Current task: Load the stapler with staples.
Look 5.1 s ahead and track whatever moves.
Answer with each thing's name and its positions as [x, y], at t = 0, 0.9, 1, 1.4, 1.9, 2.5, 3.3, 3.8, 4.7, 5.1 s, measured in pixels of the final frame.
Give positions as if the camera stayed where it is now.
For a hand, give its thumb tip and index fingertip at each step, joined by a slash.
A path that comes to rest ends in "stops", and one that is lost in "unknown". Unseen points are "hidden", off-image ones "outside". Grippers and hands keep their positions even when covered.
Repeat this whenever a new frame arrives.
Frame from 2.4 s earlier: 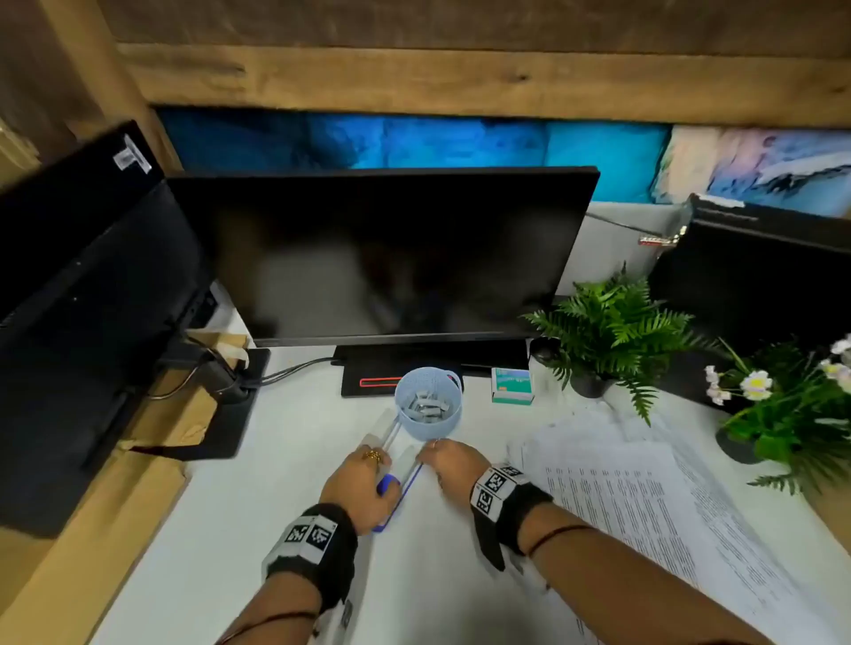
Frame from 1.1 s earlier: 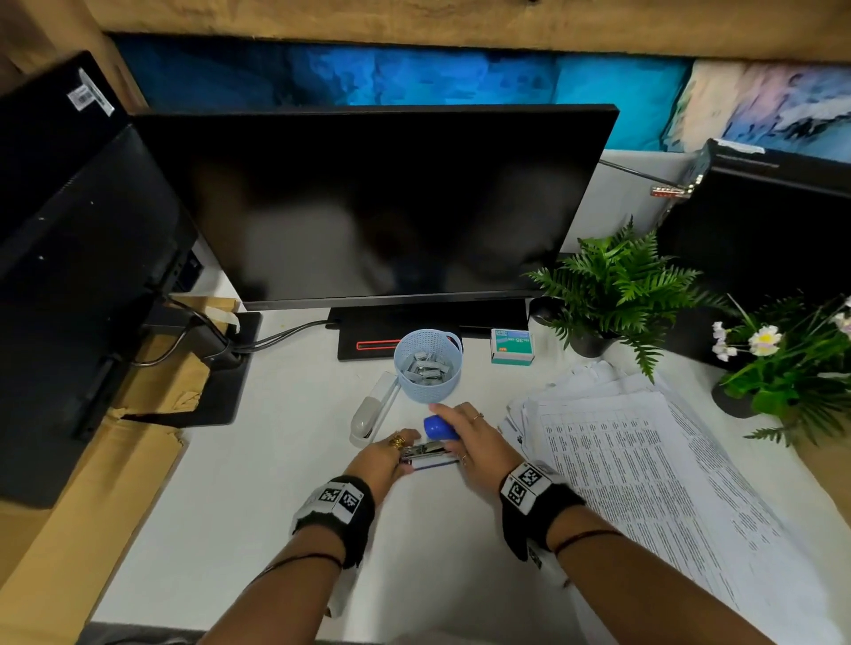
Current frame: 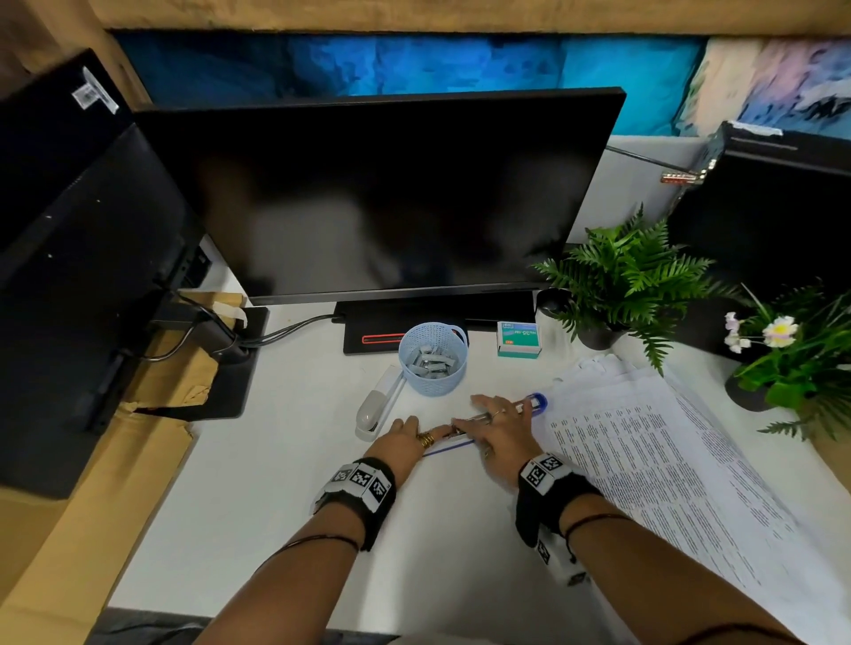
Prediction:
blue and white stapler: [468, 427] [469, 432] [472, 432] [473, 431] [471, 432] [467, 431] [466, 432] [466, 433] [458, 434] [448, 437]
strip of staples: hidden hidden hidden hidden [428, 340] [428, 426] [440, 429] [442, 429] hidden hidden
left hand: [412, 444]/[421, 419] [421, 354]/[427, 348] [427, 353]/[430, 346] [436, 362]/[431, 353] [420, 348]/[431, 327] [426, 419]/[426, 411] [423, 427]/[427, 430] [425, 429]/[426, 428] [414, 456]/[422, 446] [421, 444]/[430, 428]
right hand: [482, 439]/[452, 418] [496, 439]/[447, 419] [496, 440]/[447, 419] [493, 438]/[448, 417] [495, 443]/[449, 420] [495, 441]/[449, 419] [496, 442]/[462, 415] [493, 440]/[461, 416] [501, 413]/[488, 397] [488, 410]/[475, 397]

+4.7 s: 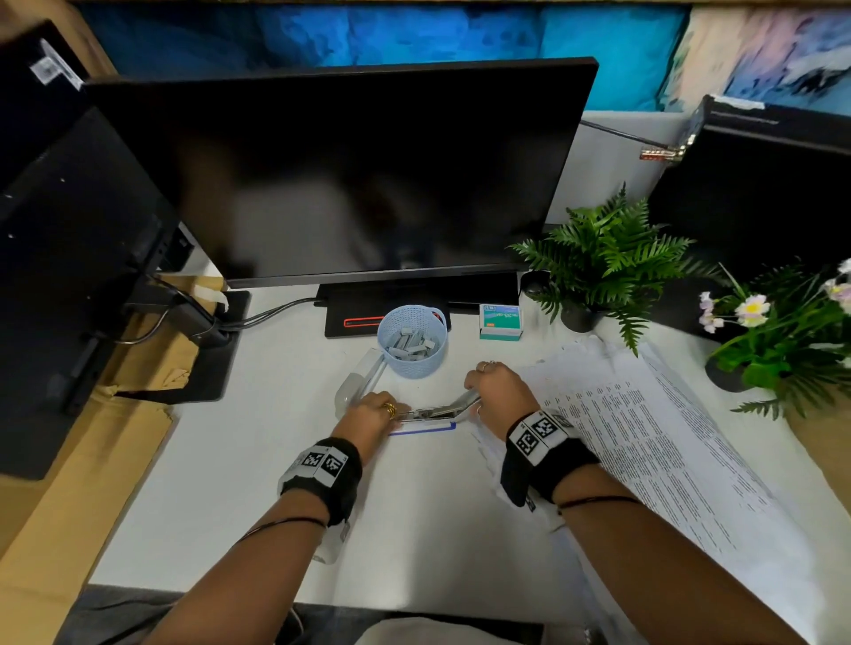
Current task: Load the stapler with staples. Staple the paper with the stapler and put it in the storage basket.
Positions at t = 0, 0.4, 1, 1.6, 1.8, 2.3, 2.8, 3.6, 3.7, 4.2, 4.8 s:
blue and white stapler: [436, 415] [425, 418] [422, 411] [400, 426] [401, 429] [407, 417] [549, 404] [622, 479] [622, 476] [664, 618] outside
printed paper sheets: [636, 468] [636, 468] [636, 468] [636, 468] [636, 468] [636, 468] [636, 468] [579, 481] [559, 489] outside outside
left hand: [393, 437]/[402, 427] [399, 425]/[409, 410] [397, 434]/[393, 412] [362, 440]/[381, 404] [375, 427]/[383, 432] [360, 435]/[378, 401] [472, 430]/[472, 392] [510, 383]/[512, 387] [482, 392]/[497, 393] [456, 549]/[479, 531] [508, 620]/[494, 621]
right hand: [478, 394]/[466, 379] [465, 391]/[452, 378] [432, 408]/[422, 381] [413, 422]/[401, 407] [417, 424]/[405, 412] [414, 437]/[419, 406] [538, 414]/[561, 386] [606, 452]/[611, 468] [595, 469]/[597, 463] outside/[706, 607] outside

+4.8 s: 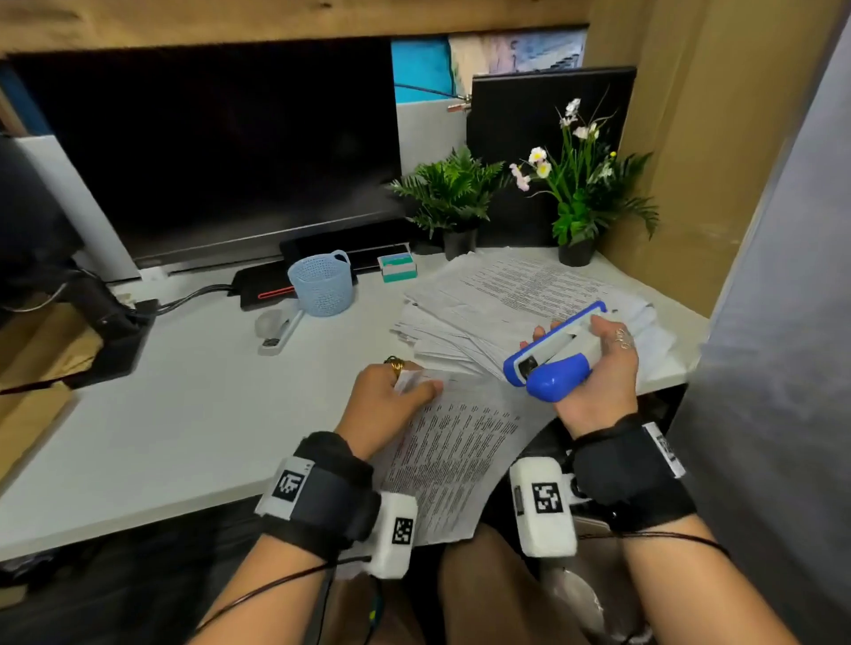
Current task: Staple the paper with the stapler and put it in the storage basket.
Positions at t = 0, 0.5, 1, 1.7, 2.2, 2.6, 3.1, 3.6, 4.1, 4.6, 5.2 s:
blue and white stapler: [558, 355] [570, 353] [568, 359] [558, 356] [548, 358] [504, 346] [399, 351] [403, 355] [408, 364] [417, 352] [389, 370]
printed paper sheets: [445, 452] [500, 429] [512, 425] [500, 439] [487, 447] [449, 447] [351, 491] [349, 495] [370, 503] [356, 497] [340, 514]
left hand: [436, 380]/[427, 394] [488, 377]/[484, 391] [510, 384]/[505, 393] [511, 401]/[487, 403] [539, 419]/[514, 377] [499, 405]/[476, 397] [371, 394]/[343, 407] [378, 384]/[352, 404] [385, 387]/[385, 374] [373, 390]/[368, 381] [346, 389]/[343, 380]
right hand: [587, 317]/[574, 322] [581, 307]/[570, 321] [567, 313]/[567, 336] [566, 285]/[546, 313] [561, 292]/[557, 308] [504, 283]/[504, 320] [387, 328]/[381, 331] [399, 325]/[383, 330] [394, 301]/[385, 332] [408, 300]/[394, 314] [363, 349]/[390, 360]

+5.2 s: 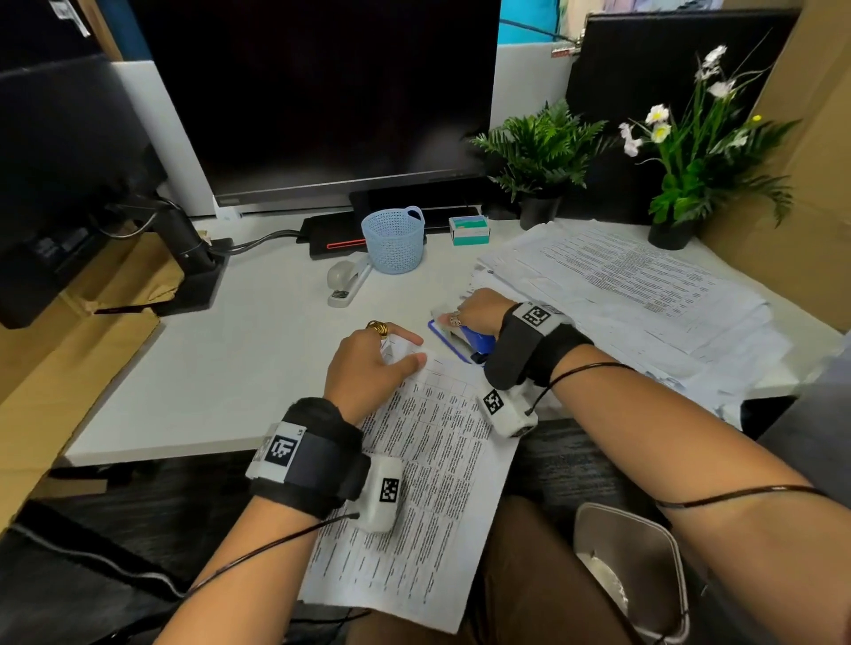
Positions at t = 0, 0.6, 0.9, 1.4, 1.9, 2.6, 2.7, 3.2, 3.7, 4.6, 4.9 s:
printed paper sheets: [423, 479] [504, 419] [547, 422] [600, 435] [682, 523] [648, 533] [651, 533] [625, 553] stops
printed paper sheets: [632, 277] [632, 277] [632, 277] [632, 277] [632, 277] [632, 277] [632, 277] [632, 277] [632, 277] [653, 264] [646, 257]
left hand: [425, 352]/[423, 343] [517, 370]/[521, 360] [554, 400]/[566, 394] [595, 418]/[613, 412] [649, 392]/[643, 344] [642, 393]/[641, 339] [644, 391]/[640, 338] [644, 389]/[638, 333] [623, 363]/[618, 368] [643, 347]/[618, 315] [545, 243]/[567, 256]
right hand: [437, 313]/[462, 328] [534, 371]/[533, 363] [612, 384]/[613, 406] [659, 401]/[663, 428] [731, 497]/[709, 488] [714, 517]/[695, 502] [706, 519]/[690, 505] [669, 464]/[676, 463] [715, 356]/[709, 377] [707, 299]/[738, 271] [672, 283]/[699, 230]

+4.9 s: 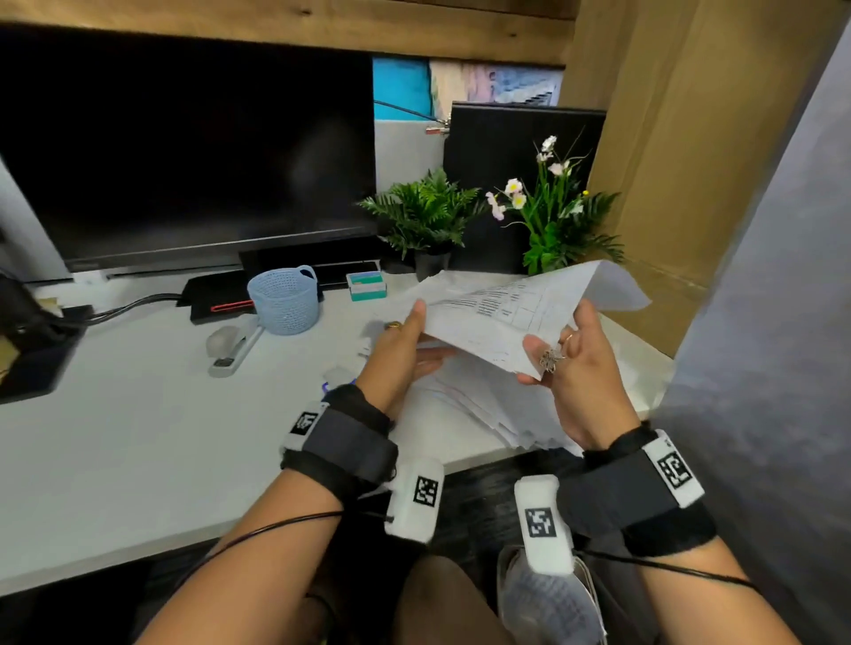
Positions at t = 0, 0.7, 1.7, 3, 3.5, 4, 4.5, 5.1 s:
blue and white stapler: [332, 382] hidden [365, 421] [374, 450] [390, 445] [408, 395] [432, 386] [400, 369]
printed paper sheets: [512, 313] [263, 435] [231, 451] [237, 493] [283, 517] [315, 515] [336, 492] [354, 501]
left hand: [421, 304]/[444, 314] [156, 435]/[148, 427] [302, 488]/[278, 411] [314, 491]/[314, 443] [314, 384]/[300, 386] [327, 414]/[318, 392] [348, 430]/[300, 450] [378, 401]/[359, 424]
right hand: [527, 338]/[543, 291] [384, 356]/[392, 369] [337, 384]/[356, 364] [342, 411]/[343, 424] [353, 423]/[341, 410] [414, 326]/[402, 339] [431, 348]/[425, 346] [394, 310]/[380, 335]

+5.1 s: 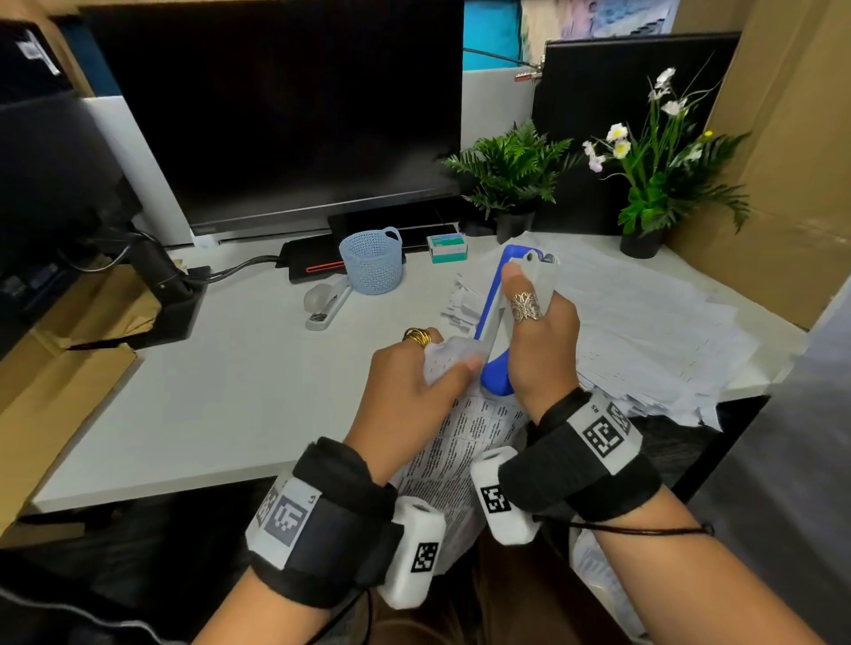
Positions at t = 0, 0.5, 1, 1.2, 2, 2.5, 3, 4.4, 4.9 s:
blue and white stapler: [507, 319] [495, 330] [499, 331] [494, 335] [433, 351] stops
printed paper sheets: [452, 446] [448, 463] [446, 459] [440, 455] [384, 513] [385, 503] [439, 449] [658, 521] [645, 535]
left hand: [481, 351]/[458, 373] [492, 394]/[447, 388] [474, 392]/[438, 396] [469, 402]/[433, 410] [376, 387]/[343, 402] [366, 387]/[324, 397] [443, 398]/[449, 382] [634, 422]/[633, 388] [622, 390]/[612, 347]
right hand: [502, 258]/[483, 287] [478, 267]/[454, 284] [502, 259]/[469, 291] [493, 270]/[469, 310] [409, 329]/[436, 341] [385, 296]/[410, 313] [475, 401]/[463, 389] [705, 496]/[696, 499] [676, 512]/[685, 511]

